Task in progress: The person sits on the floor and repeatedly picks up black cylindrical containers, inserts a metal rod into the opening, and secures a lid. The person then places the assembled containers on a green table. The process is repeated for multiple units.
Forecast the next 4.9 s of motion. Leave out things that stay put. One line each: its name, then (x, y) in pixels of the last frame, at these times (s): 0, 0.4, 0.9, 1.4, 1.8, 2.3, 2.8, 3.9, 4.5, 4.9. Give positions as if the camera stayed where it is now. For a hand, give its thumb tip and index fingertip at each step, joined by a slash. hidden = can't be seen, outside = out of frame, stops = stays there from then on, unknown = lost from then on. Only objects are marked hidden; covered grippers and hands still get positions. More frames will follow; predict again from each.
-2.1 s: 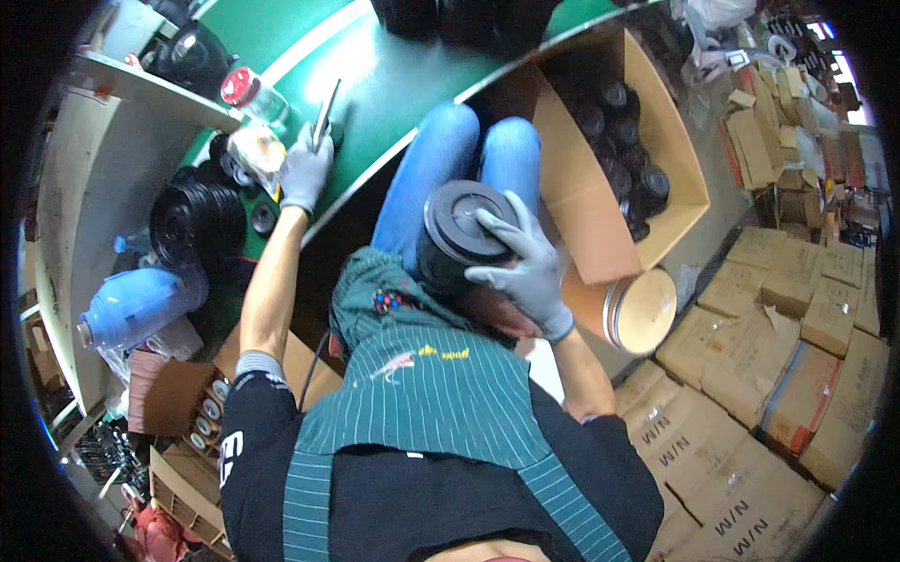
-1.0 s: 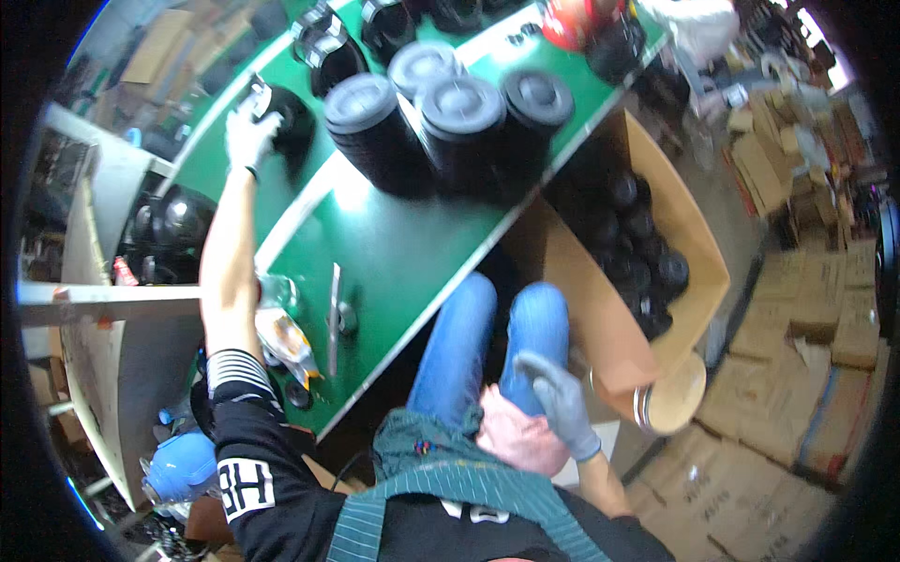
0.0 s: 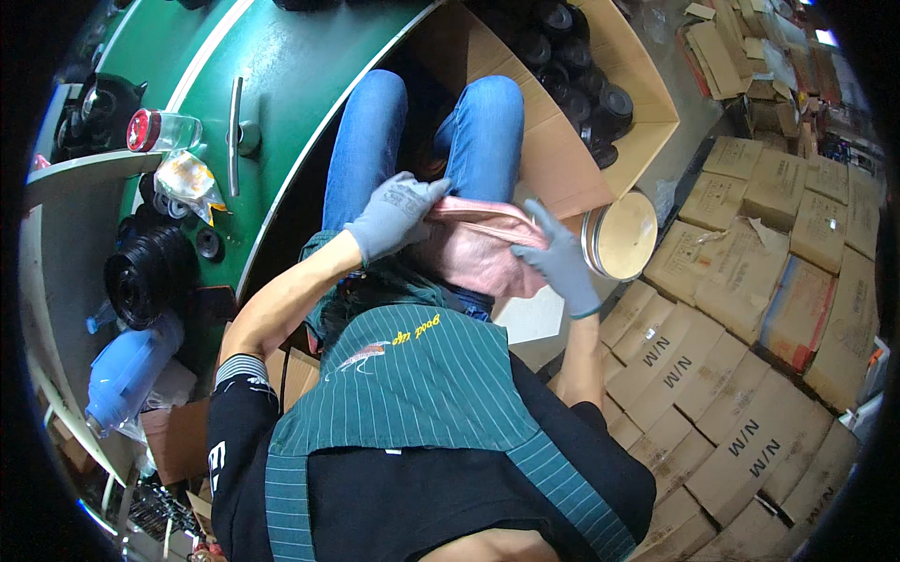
black thermos jug: (107, 111) (107, 111) (107, 111) (106, 95) (157, 20) (326, 161) (286, 181) (324, 193) (338, 209) (324, 222)
pink cloth: (482, 247) (473, 203) (450, 202) (464, 219) stops
round black plastic lid: outside outside outside outside outside outside outside (371, 165) (440, 162) (407, 201)
left hand: (427, 233)/(445, 183) (425, 174)/(420, 160) (272, 72)/(258, 42) (108, 93)/(102, 82) (137, 91)/(137, 62) (250, 207)/(221, 151) (278, 198)/(283, 168) (300, 188)/(348, 168) (298, 205)/(283, 168) (298, 205)/(305, 172)
right hand: (511, 251)/(526, 206) (555, 177)/(588, 143) (479, 160)/(500, 131) (471, 154)/(487, 129) (372, 101)/(378, 15) (400, 186)/(406, 148) (349, 153)/(338, 140) (391, 256)/(349, 139) (461, 119)/(435, 72) (442, 252)/(414, 99)

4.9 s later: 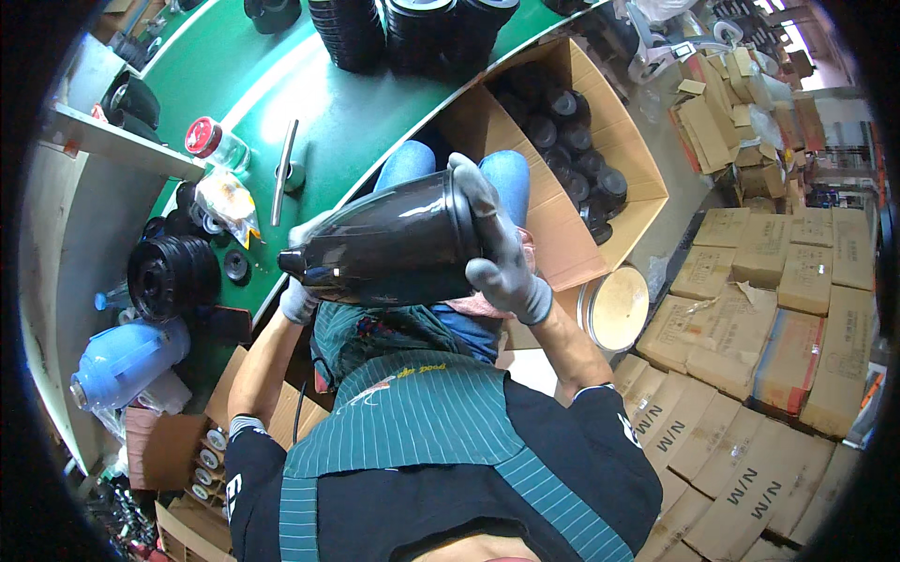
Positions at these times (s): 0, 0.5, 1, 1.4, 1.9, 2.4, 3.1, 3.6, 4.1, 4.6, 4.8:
black thermos jug: (382, 244) (372, 229) (391, 255) (392, 256) (463, 236) (423, 277) stops
metal T-handle wrench: (285, 173) (285, 173) (285, 173) (285, 173) (285, 173) (377, 160) (428, 227) (439, 235) (446, 244) (462, 224) (439, 234)
round black plastic lid: (465, 225) (459, 213) (482, 255) (486, 263) (500, 182) (437, 255) stops
left hand: (340, 239)/(348, 214) (315, 236)/(320, 205) (335, 245)/(341, 223) (345, 247)/(351, 215) (384, 270)/(409, 236) (366, 176)/(366, 148) (461, 261)/(419, 179) (376, 170)/(387, 160) (525, 216)/(539, 214) (509, 157)/(510, 163) (428, 176)/(429, 173)
right hand: (476, 276)/(462, 163) (487, 258)/(490, 166) (486, 290)/(487, 174) (479, 298)/(497, 189) (484, 215)/(473, 170) (520, 187)/(468, 160) (453, 169)/(429, 159) (516, 199)/(478, 224) (382, 341)/(404, 319) (418, 328)/(451, 321) (481, 276)/(473, 285)

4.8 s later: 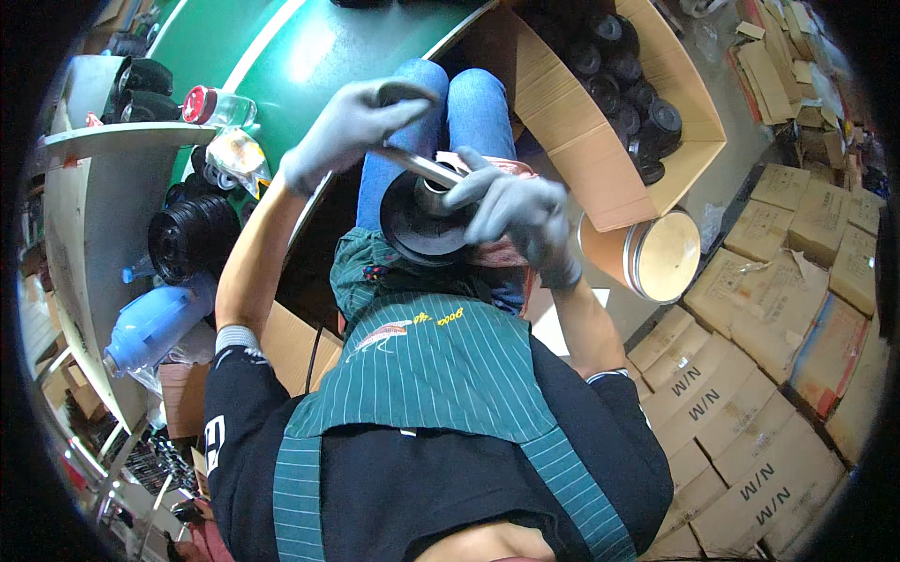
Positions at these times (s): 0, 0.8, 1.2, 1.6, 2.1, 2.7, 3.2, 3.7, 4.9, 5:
black thermos jug: (426, 232) (426, 232) (426, 232) (426, 232) (426, 232) (442, 222) (433, 144) (237, 16) outside outside
black thermos jug: hidden hidden hidden hidden hidden hidden hidden (119, 69) (171, 31) (171, 25)
metal T-handle wrench: (433, 174) (431, 188) (424, 182) (424, 177) (444, 183) (311, 76) (304, 104) stops
round black plastic lid: (427, 215) (427, 215) (427, 215) (427, 215) (427, 215) (443, 201) (511, 104) hidden hidden hidden
left hand: (425, 107)/(431, 103) (390, 179)/(402, 133) (369, 127)/(390, 103) (428, 110)/(454, 93) (505, 116)/(521, 110) (326, 101)/(315, 89) (331, 191)/(302, 156) (245, 35)/(218, 21) (152, 42)/(151, 34) (156, 39)/(152, 30)
right hand: (480, 223)/(472, 234) (475, 140)/(489, 157) (480, 169)/(484, 189) (466, 248)/(479, 259) (393, 316)/(428, 299) (446, 273)/(458, 183) (504, 166)/(498, 111) (468, 76)/(423, 83) (493, 94)/(445, 98) (488, 94)/(443, 98)

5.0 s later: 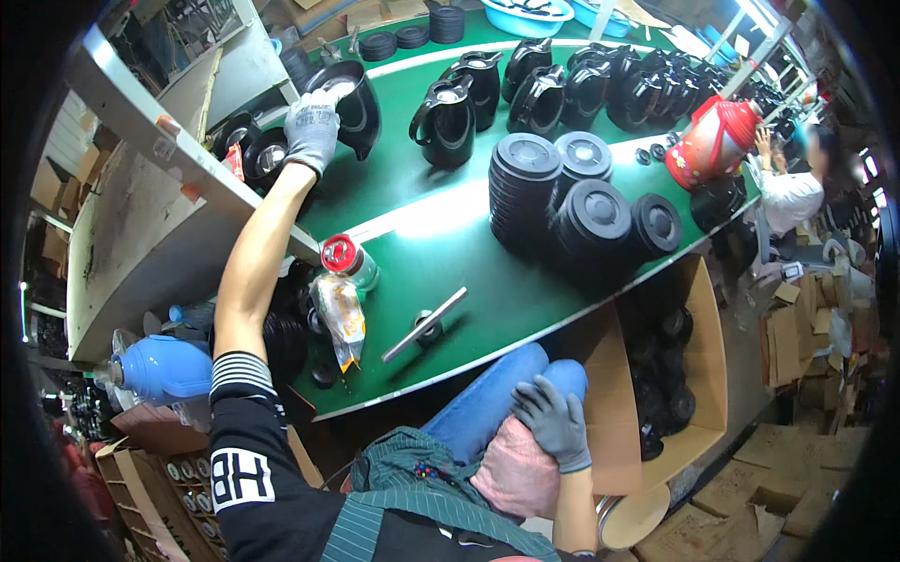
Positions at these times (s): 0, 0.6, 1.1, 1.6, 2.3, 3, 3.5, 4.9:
black thermos jug: (346, 110) (462, 436) (448, 415) (421, 377) (453, 429) (449, 443) (446, 452) (496, 478)
metal T-handle wrench: (425, 325) (425, 325) (425, 325) (425, 325) (425, 325) (425, 325) (425, 325) (501, 364)
round black plastic lid: (600, 209) (600, 209) (600, 209) (597, 203) (511, 439) (527, 451) (522, 474) (498, 471)
left hand: (328, 114)/(331, 99) (410, 431)/(439, 430) (409, 403)/(416, 367) (406, 404)/(419, 378) (415, 415)/(445, 390) (405, 401)/(413, 377) (401, 411)/(412, 385) (474, 367)/(480, 337)
right hand: (569, 396)/(534, 379) (475, 448)/(481, 432) (480, 476)/(503, 457) (562, 205)/(608, 164) (481, 480)/(509, 413) (527, 477)/(549, 412) (514, 497)/(555, 421) (608, 438)/(576, 390)

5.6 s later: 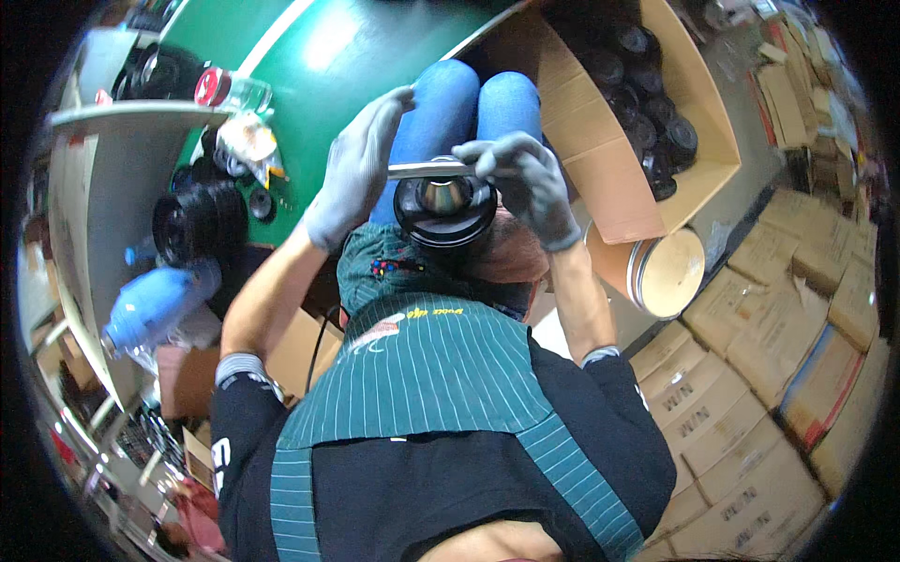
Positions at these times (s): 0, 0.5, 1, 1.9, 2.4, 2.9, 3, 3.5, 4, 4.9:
black thermos jug: (444, 222) (444, 222) (444, 222) (462, 213) (460, 207) (440, 225) stops
metal T-handle wrench: (442, 173) (475, 197) (458, 196) (506, 153) (571, 212) (454, 163) (453, 152) (450, 152) (426, 145) (431, 181)
round black plastic lid: (444, 202) (444, 202) (444, 202) (463, 195) (461, 186) (442, 203) stops
left hand: (399, 117)/(414, 98) (574, 114)/(579, 161) (419, 95)/(432, 75) (479, 252)/(466, 202) (475, 241)/(462, 201) (404, 158)/(394, 83) (424, 186)/(395, 87) (445, 177)/(425, 108) (463, 188)/(420, 142) (406, 137)/(424, 126)
right hand: (530, 158)/(492, 158) (397, 314)/(439, 295) (550, 186)/(434, 200) (467, 141)/(468, 137) (481, 251)/(483, 182) (402, 143)/(404, 95) (411, 117)/(413, 74) (523, 80)/(528, 53) (429, 93)/(396, 96) (519, 174)/(488, 182)

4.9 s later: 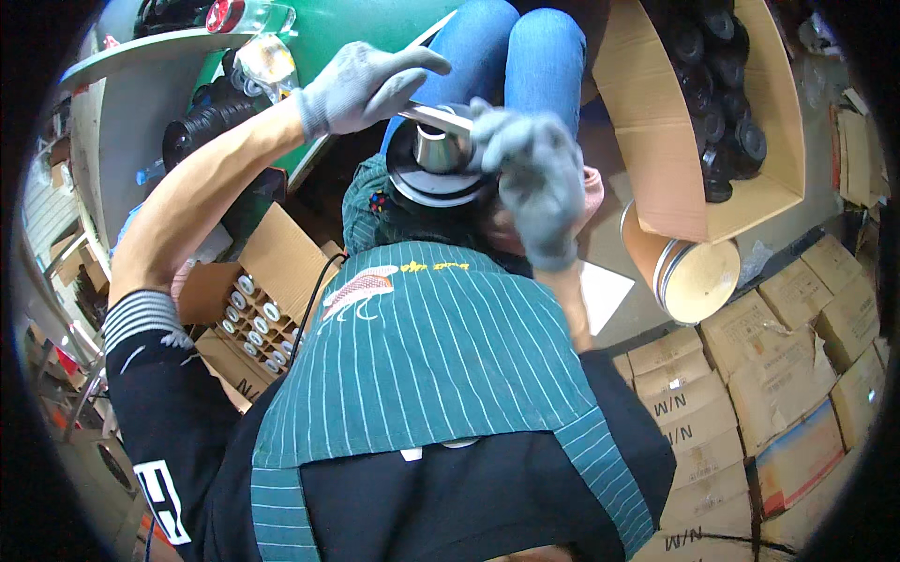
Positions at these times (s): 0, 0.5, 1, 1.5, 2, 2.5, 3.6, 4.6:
black thermos jug: (437, 185) (437, 185) (437, 185) (437, 185) (437, 185) (455, 166) outside hidden
metal T-handle wrench: (444, 125) (447, 116) (471, 117) (486, 133) outside (373, 14) (357, 24) (357, 24)
round black plastic lid: (440, 157) (440, 157) (440, 157) (440, 157) (440, 157) (461, 143) hidden hidden
left hand: (424, 70)/(452, 60) (444, 36)/(461, 64) (534, 36)/(513, 82) (597, 75)/(596, 97) (377, 19)/(387, 17) (372, 43)/(351, 26) unknown
right hand: (550, 137)/(509, 139) (518, 181)/(540, 197) (442, 268)/(482, 254) (386, 268)/(407, 260) (576, 153)/(600, 93) (456, 202)/(499, 129) (613, 65)/(550, 35) (341, 1)/outside

